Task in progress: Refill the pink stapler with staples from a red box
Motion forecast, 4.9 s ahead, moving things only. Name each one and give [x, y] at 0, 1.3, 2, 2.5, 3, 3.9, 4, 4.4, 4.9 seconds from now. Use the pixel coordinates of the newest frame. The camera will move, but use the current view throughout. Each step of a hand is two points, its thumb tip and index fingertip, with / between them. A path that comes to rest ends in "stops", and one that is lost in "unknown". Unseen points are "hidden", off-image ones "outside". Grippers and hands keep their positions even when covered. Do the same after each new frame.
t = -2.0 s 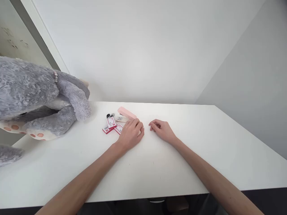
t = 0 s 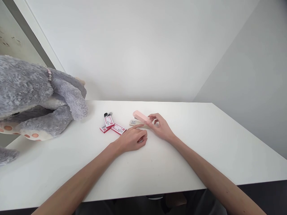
pink stapler: [141, 120] [144, 119] [147, 124] [148, 124] stops
left hand: [143, 138]/[142, 142] [137, 125]/[136, 121] [143, 125]/[140, 128] [144, 126]/[139, 129] [144, 127]/[140, 129] [145, 129]/[143, 130] [145, 130]/[143, 130] [145, 131]/[144, 131] [145, 131]/[146, 131]

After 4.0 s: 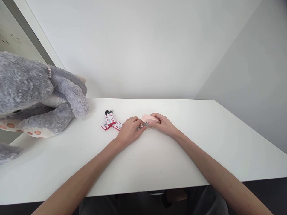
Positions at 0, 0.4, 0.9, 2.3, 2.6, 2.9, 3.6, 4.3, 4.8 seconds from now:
left hand: [146, 127]/[144, 127] [146, 128]/[145, 128] [146, 128]/[147, 128] [144, 125]/[142, 121] [144, 124]/[142, 117] [139, 118]/[135, 109] [142, 120]/[135, 106] [141, 123]/[136, 110] [150, 125]/[148, 115]
right hand: [149, 123]/[148, 120] [149, 123]/[148, 120] [152, 119]/[150, 118] [164, 114]/[163, 112] stops

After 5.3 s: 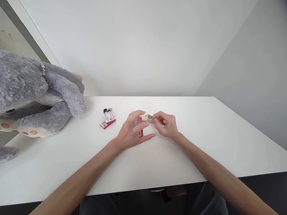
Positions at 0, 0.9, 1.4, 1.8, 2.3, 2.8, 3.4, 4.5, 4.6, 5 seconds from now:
pink stapler: [148, 118] [158, 117] stops
red and white staple box: [138, 127] [148, 119] [149, 119] [149, 121] [149, 123] [150, 124] [147, 128] stops
left hand: [155, 135]/[149, 127] [154, 132]/[147, 117] [148, 124]/[143, 113] [145, 121]/[141, 113] [145, 120]/[141, 113] [144, 119]/[141, 114] [143, 120]/[143, 115] [156, 138]/[152, 116] [156, 139]/[153, 117] [154, 136]/[154, 119]
right hand: [154, 119]/[154, 122] [150, 117]/[144, 120] [151, 117]/[147, 122] [151, 118]/[148, 124] [150, 120]/[147, 124] [149, 120]/[145, 122] [143, 130]/[140, 126] [147, 124]/[142, 122] [145, 126]/[142, 123] [144, 128]/[150, 128]

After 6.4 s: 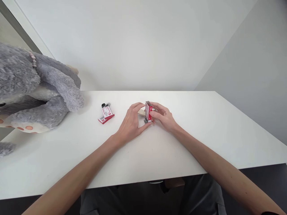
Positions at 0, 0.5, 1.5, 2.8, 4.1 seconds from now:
red and white staple box: [148, 112] [151, 110] [156, 107] [162, 102] [159, 100]
left hand: [151, 123]/[147, 105] [151, 122]/[144, 109] [152, 124]/[149, 121] [154, 128]/[152, 127] [151, 125]/[150, 124]
right hand: [150, 112]/[146, 104] [152, 110]/[148, 103] [159, 104]/[151, 102] [166, 98]/[159, 97] [163, 99]/[155, 100]

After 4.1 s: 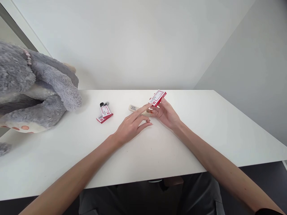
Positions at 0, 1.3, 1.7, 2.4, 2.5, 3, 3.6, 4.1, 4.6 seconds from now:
red and white staple box: [157, 99] [132, 138] [132, 138] hidden hidden hidden hidden hidden hidden
strip of metal staples: hidden [146, 119] [146, 118] [158, 108] [159, 107] [170, 95] [165, 97] [155, 106] [153, 105]
left hand: [150, 124]/[149, 123] [151, 122]/[146, 116] [151, 121]/[145, 113] [136, 123]/[128, 123] [133, 119]/[124, 120] [128, 117]/[118, 116] [135, 114]/[138, 108] [135, 113]/[137, 109] [134, 112]/[136, 109]
right hand: [162, 98]/[154, 99] [146, 112]/[143, 121] [147, 117]/[143, 115] [160, 105]/[155, 107] [161, 104]/[156, 106] [170, 96]/[170, 96] [164, 99]/[164, 97] [155, 105]/[154, 103] [154, 106]/[154, 105]

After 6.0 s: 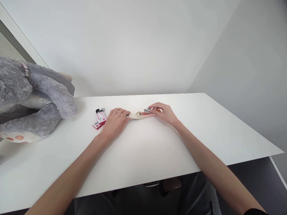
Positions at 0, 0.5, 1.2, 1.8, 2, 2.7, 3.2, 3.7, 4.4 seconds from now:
pink stapler: [141, 115] [141, 115] [141, 115] [142, 115] [142, 115] [147, 118] [146, 120] [144, 120] [143, 120]
left hand: [130, 118]/[131, 115] [130, 118]/[131, 114] [130, 118]/[131, 115] [130, 119]/[130, 114] [131, 120]/[132, 113] [138, 125]/[137, 116] [141, 128]/[140, 120] [141, 129]/[138, 115] [140, 128]/[137, 114]
right hand: [151, 110]/[148, 109] [150, 112]/[147, 111] [152, 113]/[148, 109] [155, 104]/[154, 108] [157, 102]/[154, 102] [149, 111]/[148, 106] [145, 116]/[144, 111] [142, 120]/[141, 115] [139, 124]/[135, 117]

